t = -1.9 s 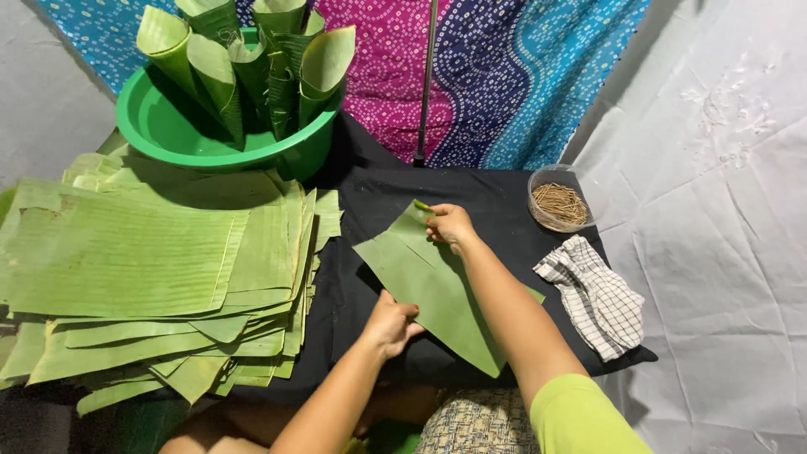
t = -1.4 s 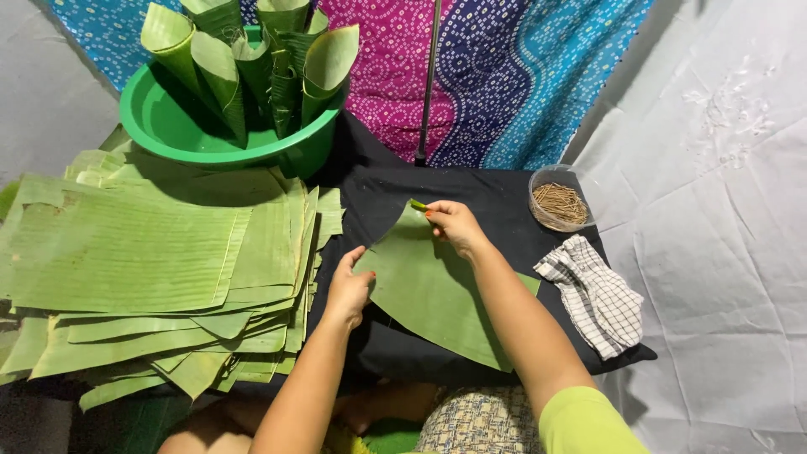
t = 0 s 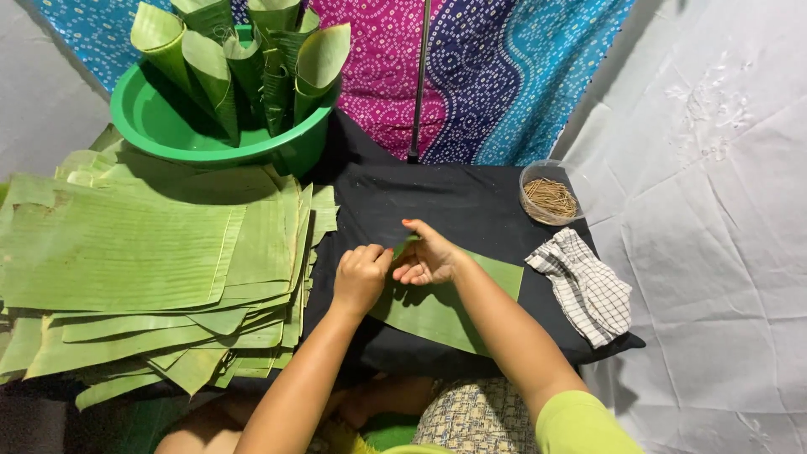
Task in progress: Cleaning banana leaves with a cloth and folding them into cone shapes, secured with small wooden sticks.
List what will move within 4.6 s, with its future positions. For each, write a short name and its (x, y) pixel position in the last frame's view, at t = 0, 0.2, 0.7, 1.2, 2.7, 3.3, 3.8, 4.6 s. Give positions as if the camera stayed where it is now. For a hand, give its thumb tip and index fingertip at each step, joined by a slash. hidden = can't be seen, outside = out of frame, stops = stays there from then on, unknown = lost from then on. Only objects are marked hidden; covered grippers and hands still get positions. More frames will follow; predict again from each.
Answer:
split banana leaf: (441, 303) (441, 302) (440, 296) (438, 293) (432, 281) (429, 295) (434, 277) (420, 287)
left hand: (387, 251)/(389, 255) (394, 250)/(397, 258) (396, 253)/(396, 262) (374, 267)/(367, 226) (381, 275)/(391, 260) (382, 280)/(390, 268) (396, 293)/(392, 275) (382, 239)/(349, 241)
right hand: (407, 218)/(397, 264) (412, 217)/(400, 258) (404, 251)/(406, 251) (409, 248)/(409, 247) (495, 207)/(446, 215) (433, 207)/(455, 185) (463, 190)/(456, 160) (416, 206)/(403, 185)

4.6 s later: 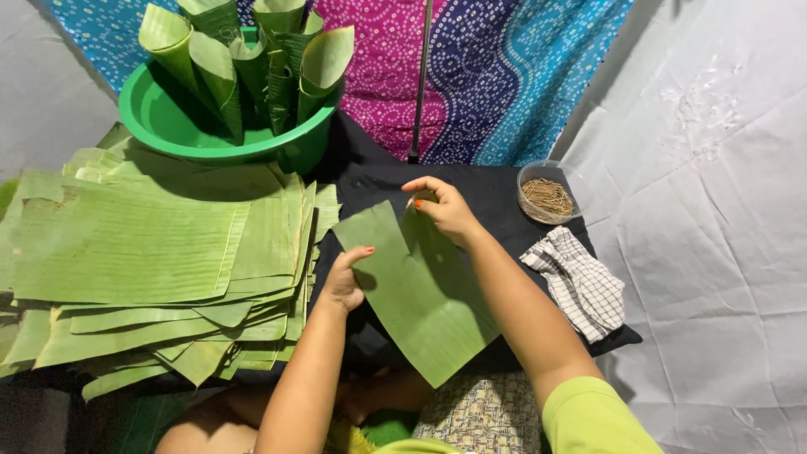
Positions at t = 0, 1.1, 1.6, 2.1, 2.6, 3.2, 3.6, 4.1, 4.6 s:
split banana leaf: (419, 288) (433, 304) (445, 317) (436, 297) (417, 271) (411, 267) (407, 266) (411, 273) (408, 284)
left hand: (381, 240)/(349, 242) (395, 265)/(399, 240) (434, 281)/(411, 236) (414, 282)/(372, 232) (384, 284)/(379, 252) (375, 259)/(388, 242) (375, 258)/(384, 242) (395, 298)/(387, 280) (383, 296)/(386, 293)
right hand: (416, 207)/(403, 187) (393, 197)/(407, 233) (388, 237)/(407, 245) (405, 211)/(407, 215) (427, 198)/(431, 204) (431, 221)/(433, 227) (426, 215)/(420, 249) (403, 217)/(415, 225) (409, 266)/(402, 251)

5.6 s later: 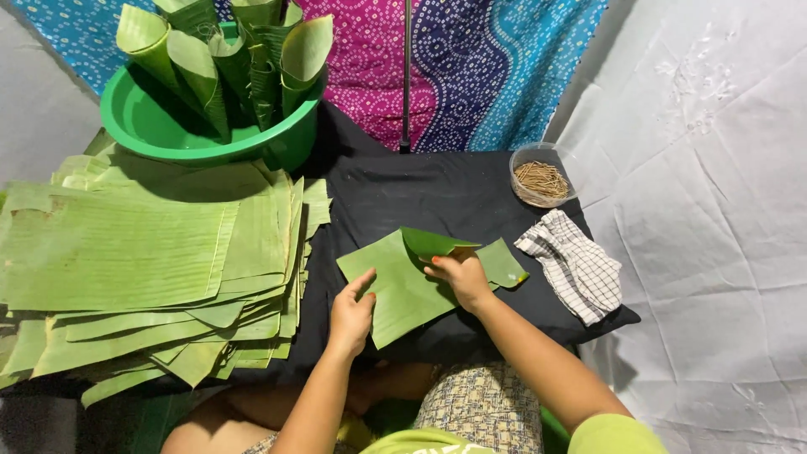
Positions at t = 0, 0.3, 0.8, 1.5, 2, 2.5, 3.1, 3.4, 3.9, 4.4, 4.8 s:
split banana leaf: (406, 277) (403, 268) (418, 265) (436, 275) (414, 268) (424, 297) (437, 301) (430, 298) (425, 291) (429, 269) (433, 263)
left hand: (373, 299)/(372, 268) (377, 299)/(354, 276) (390, 296)/(376, 237) (397, 289)/(423, 248) (388, 270)/(389, 239) (398, 271)/(402, 257) (419, 330)/(428, 281) (420, 366)/(438, 330) (386, 357)/(430, 331) (400, 326)/(420, 309) (403, 301)/(430, 289)
right hand: (432, 260)/(433, 246) (422, 265)/(426, 268) (430, 291)/(433, 270) (428, 289)/(425, 276) (522, 240)/(550, 230) (477, 267)/(478, 258) (448, 271)/(435, 269) (443, 269)/(425, 267) (444, 269)/(430, 254) (442, 258)/(438, 244) (438, 254)/(438, 251)

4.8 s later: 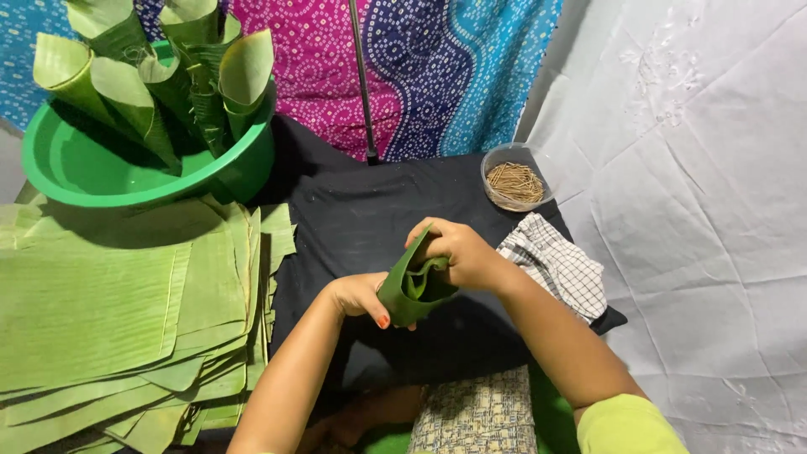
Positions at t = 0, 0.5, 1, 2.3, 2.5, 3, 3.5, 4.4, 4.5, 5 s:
split banana leaf: (414, 282) (408, 243) (395, 230) (379, 213) (386, 222) (381, 215) (390, 227) (388, 229) (389, 227) (343, 220)
left hand: (385, 327)/(413, 309) (403, 296)/(407, 258) (393, 283)/(390, 265) (393, 267)/(383, 248) (394, 258)/(379, 240) (381, 259)/(380, 238) (388, 254)/(380, 240) (355, 219)/(353, 226) (349, 222)/(351, 233) (310, 210)/(324, 209)
right hand: (417, 273)/(417, 270) (429, 231)/(426, 228) (415, 217)/(412, 211) (430, 152)/(416, 128) (445, 167)/(439, 143) (481, 170)/(448, 165) (425, 248)/(428, 201) (435, 211)/(428, 208) (434, 215)/(429, 213) (463, 191)/(461, 196)

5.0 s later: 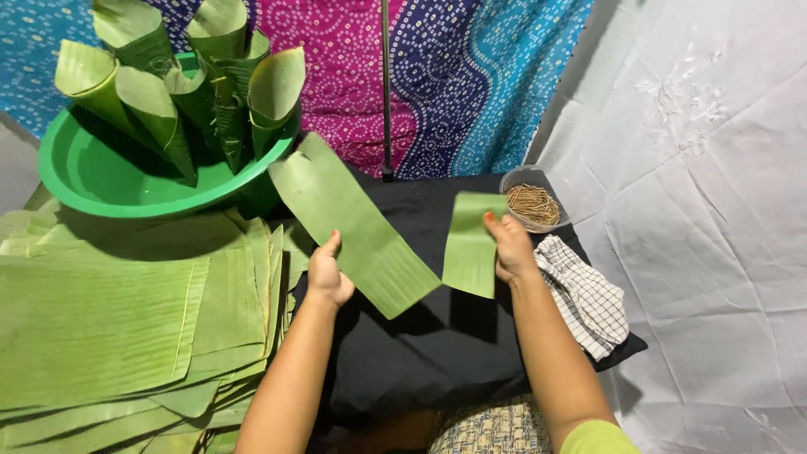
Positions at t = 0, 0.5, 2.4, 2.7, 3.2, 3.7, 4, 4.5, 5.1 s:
split banana leaf: (366, 240) (402, 259) outside hidden hidden hidden hidden hidden hidden
small banana leaf with notched corner: (88, 313) (88, 313) (88, 313) (88, 313) (122, 323) (239, 299) (385, 270) (430, 293) (419, 300)
white checkered cloth: (585, 295) (585, 295) (585, 295) (585, 295) (585, 295) (585, 295) (585, 295) (586, 311) (442, 309)
left hand: (334, 229)/(346, 228) (361, 247)/(384, 252) outside outside (22, 365)/outside (165, 331)/(155, 323) (330, 315)/(302, 290) (369, 327)/(373, 328) (381, 332)/(374, 330)
right hand: (488, 215)/(485, 219) (416, 250)/(423, 205) (198, 369)/(193, 344) (202, 355)/(193, 316) (219, 328)/(218, 291) (309, 317)/(317, 260) (454, 279)/(476, 238) (535, 291)/(541, 267) (459, 298)/(437, 281)

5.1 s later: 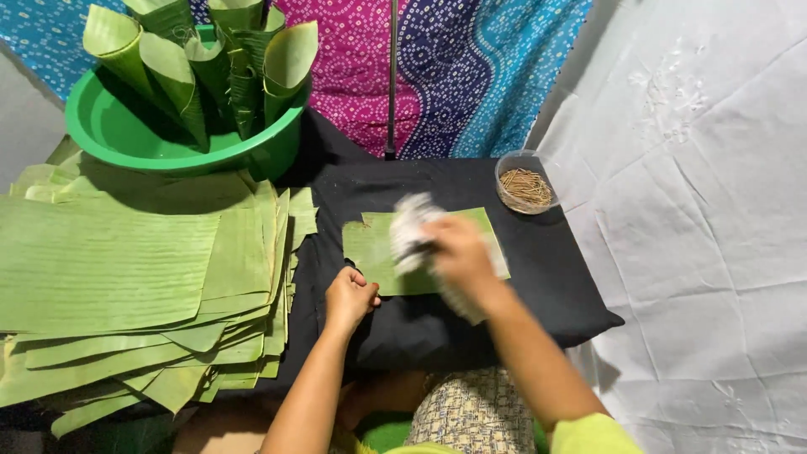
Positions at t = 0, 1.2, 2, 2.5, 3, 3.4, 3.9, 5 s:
small banana leaf with notched corner: (410, 259) (429, 245) (427, 248) (419, 246) (421, 253) (424, 253) (418, 250) (419, 248)
white checkered cloth: (426, 246) (367, 248) (365, 246) (397, 188) (410, 215) (410, 209) (476, 231) (516, 262)
left hand: (372, 287)/(366, 285) (366, 290)/(365, 276) (367, 287)/(363, 287) (367, 282)/(358, 270) (367, 282)/(353, 258) stops
right hand: (445, 253)/(426, 235) (362, 248)/(347, 243) (356, 261)/(340, 249) (407, 193)/(399, 178) (399, 223)/(386, 203) (408, 204)/(411, 208) (457, 226)/(460, 215) (510, 243)/(512, 236)

